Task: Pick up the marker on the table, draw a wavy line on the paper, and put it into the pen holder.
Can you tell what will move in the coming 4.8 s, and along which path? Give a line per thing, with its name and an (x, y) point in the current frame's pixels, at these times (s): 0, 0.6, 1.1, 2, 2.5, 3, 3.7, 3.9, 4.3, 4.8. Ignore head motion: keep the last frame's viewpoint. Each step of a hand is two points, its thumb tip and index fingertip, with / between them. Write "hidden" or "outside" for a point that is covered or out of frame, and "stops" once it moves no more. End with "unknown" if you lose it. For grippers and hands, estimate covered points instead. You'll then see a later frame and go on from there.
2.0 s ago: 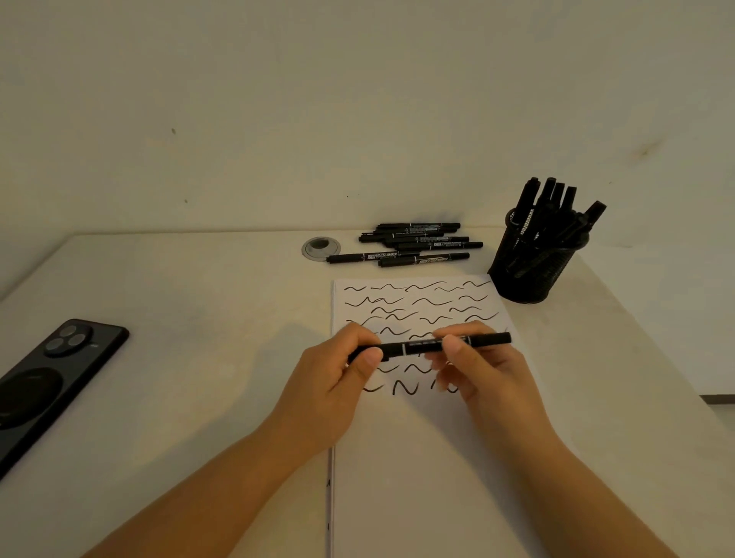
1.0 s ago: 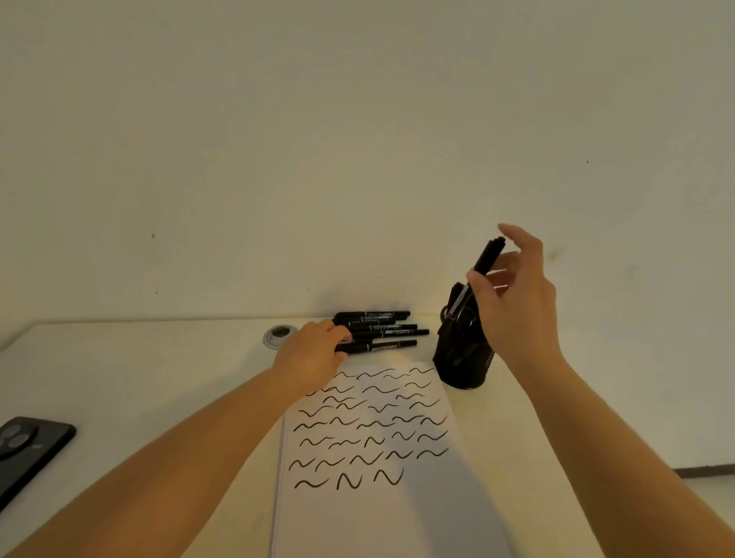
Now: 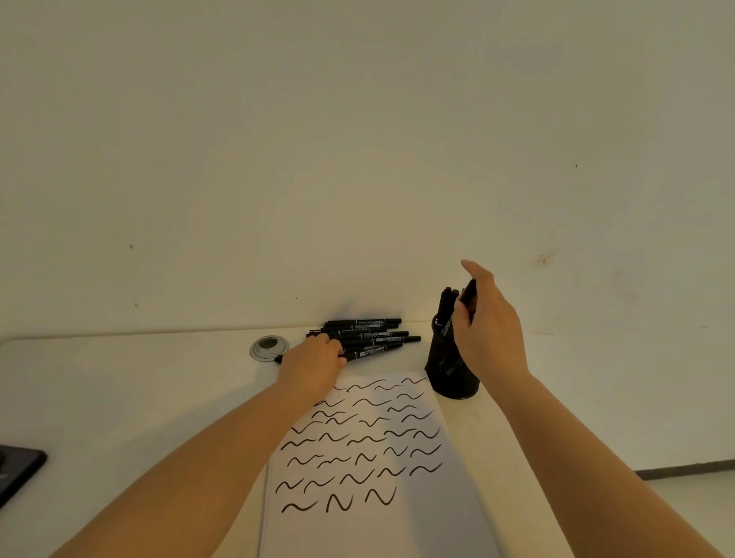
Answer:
black marker: (365, 351) (376, 333) (459, 400) (483, 441) (431, 436) (412, 459) (381, 483) (382, 480) (338, 453) (414, 358)
black marker: (283, 359) (283, 359) (283, 359) (283, 359) (283, 359) (283, 359) (283, 359) (283, 359) (283, 359) (309, 355)
left hand: (344, 350)/(340, 343) (345, 359)/(357, 367) (365, 466)/(369, 469) (334, 484)/(341, 486) (337, 489)/(346, 485) (341, 494)/(351, 501) (332, 494)/(341, 534) (332, 486)/(347, 518) (298, 430)/(300, 437) (345, 349)/(349, 337)
right hand: (460, 299)/(462, 262) (429, 319)/(418, 325) (446, 379)/(424, 403) (448, 436)/(449, 452) (417, 416)/(403, 437) (402, 440)/(401, 457) (361, 490)/(359, 485) (355, 483)/(358, 480) (360, 463)/(355, 463) (405, 347)/(414, 303)

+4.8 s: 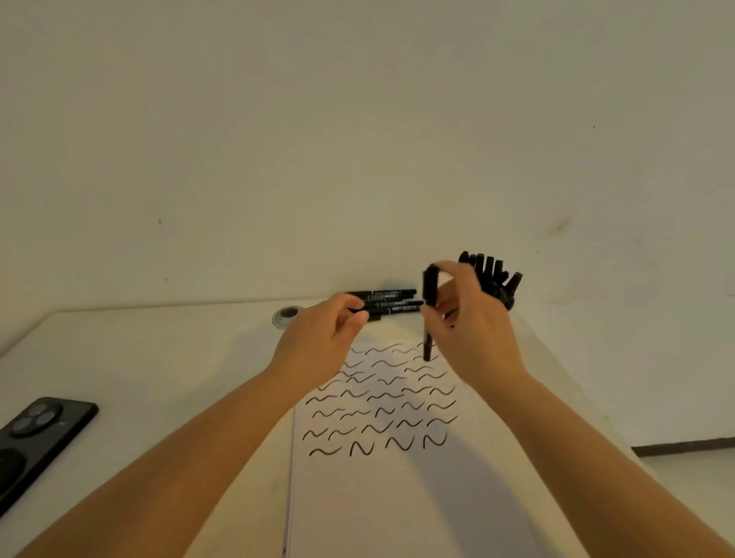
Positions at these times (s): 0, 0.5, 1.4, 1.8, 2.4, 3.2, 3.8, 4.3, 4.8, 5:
black marker: (430, 313) (474, 253) hidden hidden hidden hidden hidden hidden hidden hidden
black marker: (341, 322) (344, 320) (373, 312) (439, 373) (547, 389) (530, 395) (455, 375) (443, 393) (416, 402) (417, 407)
left hand: (364, 308)/(367, 299) (339, 315)/(338, 306) (360, 311)/(358, 308) (410, 391)/(424, 390) (417, 431)/(417, 475) (391, 418)/(404, 442) (373, 415)/(382, 417) (373, 420)/(381, 419) (372, 413)/(379, 431) (371, 415)/(377, 445)
right hand: (421, 304)/(429, 262) (471, 249)/(481, 203) (463, 279)/(468, 255) (430, 364)/(415, 383) (533, 370)/(512, 390) (495, 383)/(497, 395) (440, 360)/(426, 369) (433, 378)/(429, 390) (394, 396)/(394, 410) (395, 402)/(395, 414)

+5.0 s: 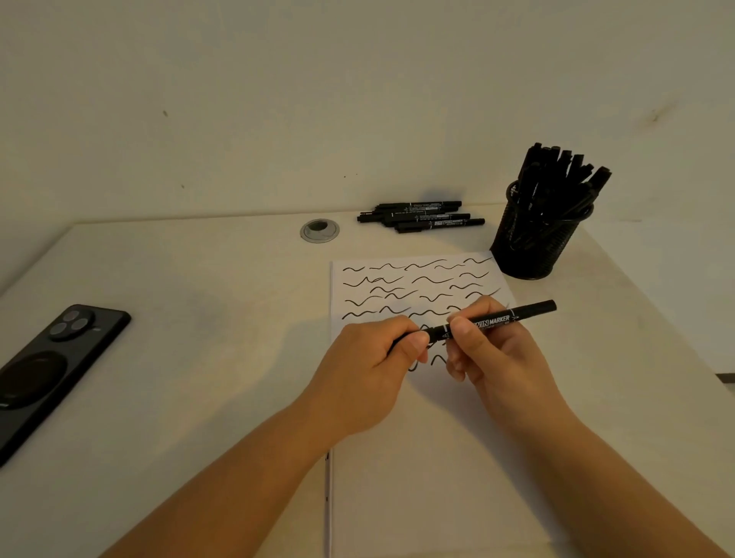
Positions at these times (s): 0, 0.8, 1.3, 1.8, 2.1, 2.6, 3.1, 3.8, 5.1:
black marker: (475, 324) (481, 313) (476, 263) (520, 204) (590, 114) (544, 161) hidden hidden hidden
black marker: (403, 216) (403, 216) (403, 216) (403, 216) (403, 216) (403, 222) (422, 178) (474, 271) (448, 337)
left hand: (422, 332)/(429, 363) (405, 298)/(420, 315) (425, 237)/(425, 251) (417, 191)/(418, 195) (374, 208)/(377, 201) (381, 223)/(377, 217) (390, 203)/(402, 205) (376, 315)/(376, 320) (339, 356)/(348, 356)
right hand: (450, 319)/(451, 331) (486, 294)/(468, 306) (494, 273)/(501, 271) (508, 182)/(520, 122) (589, 100)/(643, 19) (533, 165)/(548, 119) (547, 154)/(537, 150) (473, 245)/(448, 268) (425, 328)/(415, 336)

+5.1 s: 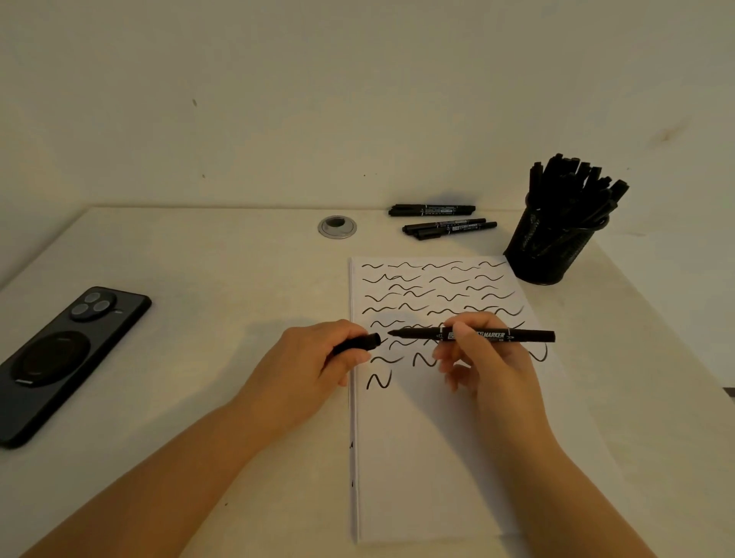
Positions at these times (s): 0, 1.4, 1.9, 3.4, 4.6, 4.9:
black marker: (472, 335) (419, 351) (439, 290) (567, 188) hidden hidden
black marker: (443, 224) (443, 224) (443, 224) (446, 222) (431, 301) (513, 282)
left hand: (363, 349)/(372, 349) (366, 333)/(373, 348) (432, 271)/(433, 274) (430, 225)/(418, 222) (393, 335)/(411, 348) (370, 346)/(365, 346)
right hand: (450, 325)/(445, 331) (405, 355)/(404, 348) (427, 298)/(424, 279) (573, 173)/(562, 167) (407, 288)/(388, 315) (492, 260)/(461, 285)

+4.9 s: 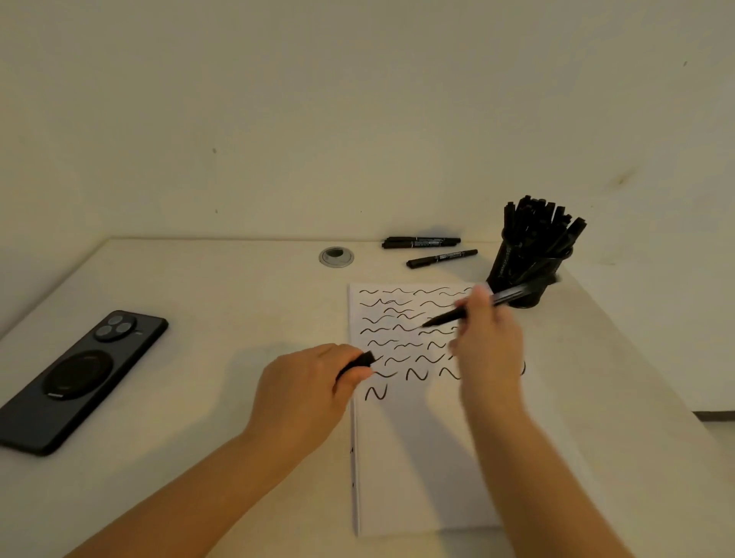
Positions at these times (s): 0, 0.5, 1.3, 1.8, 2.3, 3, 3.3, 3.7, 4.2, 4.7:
black marker: (489, 303) (458, 355) (482, 353) (462, 358) (447, 371) (422, 352) (444, 320) (542, 244) (556, 210) hidden
left hand: (368, 360)/(364, 361) (375, 357)/(377, 360) (383, 372)/(390, 371) (387, 377)/(395, 380) (400, 370)/(393, 397) (384, 340)/(383, 353) (457, 311)/(447, 313) (468, 253)/(463, 255) (430, 258)/(424, 252) (419, 255)/(411, 252)
right hand: (471, 284)/(446, 306) (424, 358)/(421, 367) (458, 339)/(447, 351) (445, 349)/(439, 352) (418, 375)/(426, 374) (449, 359)/(447, 354) (444, 339)/(443, 333) (537, 232)/(549, 214) (552, 204)/(575, 159) (539, 225)/(534, 217)

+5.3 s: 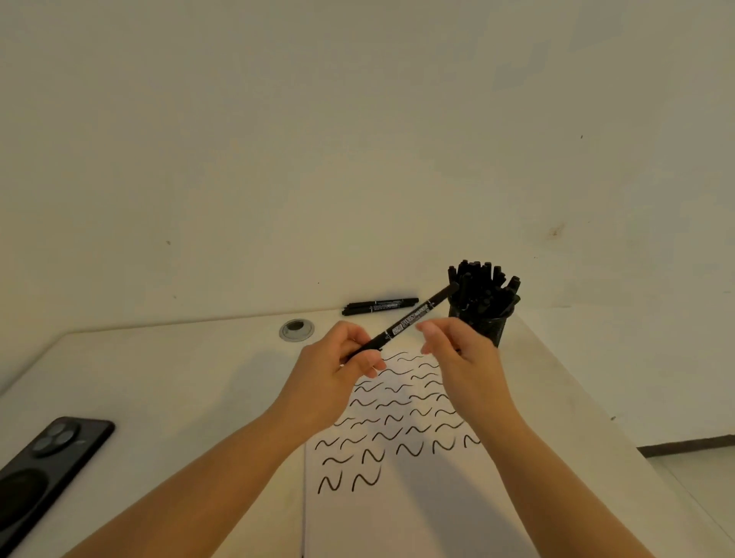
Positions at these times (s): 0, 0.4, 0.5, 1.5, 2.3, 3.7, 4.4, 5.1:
black marker: (403, 323) (416, 378) (417, 383) (445, 441) (471, 437) (433, 476) (381, 448) (458, 344)
left hand: (375, 349)/(373, 346) (382, 412)/(395, 434) (379, 420)/(387, 446) (339, 434)/(345, 441) (363, 459)/(370, 458) (378, 480)/(381, 518) (346, 434)/(349, 438) (392, 324)/(388, 322)
right hand: (424, 321)/(414, 327) (398, 378)/(378, 400) (399, 382)/(383, 410) (409, 455)/(407, 467) (436, 434)/(431, 446) (397, 492)/(404, 488) (400, 462)/(394, 461) (446, 330)/(449, 314)

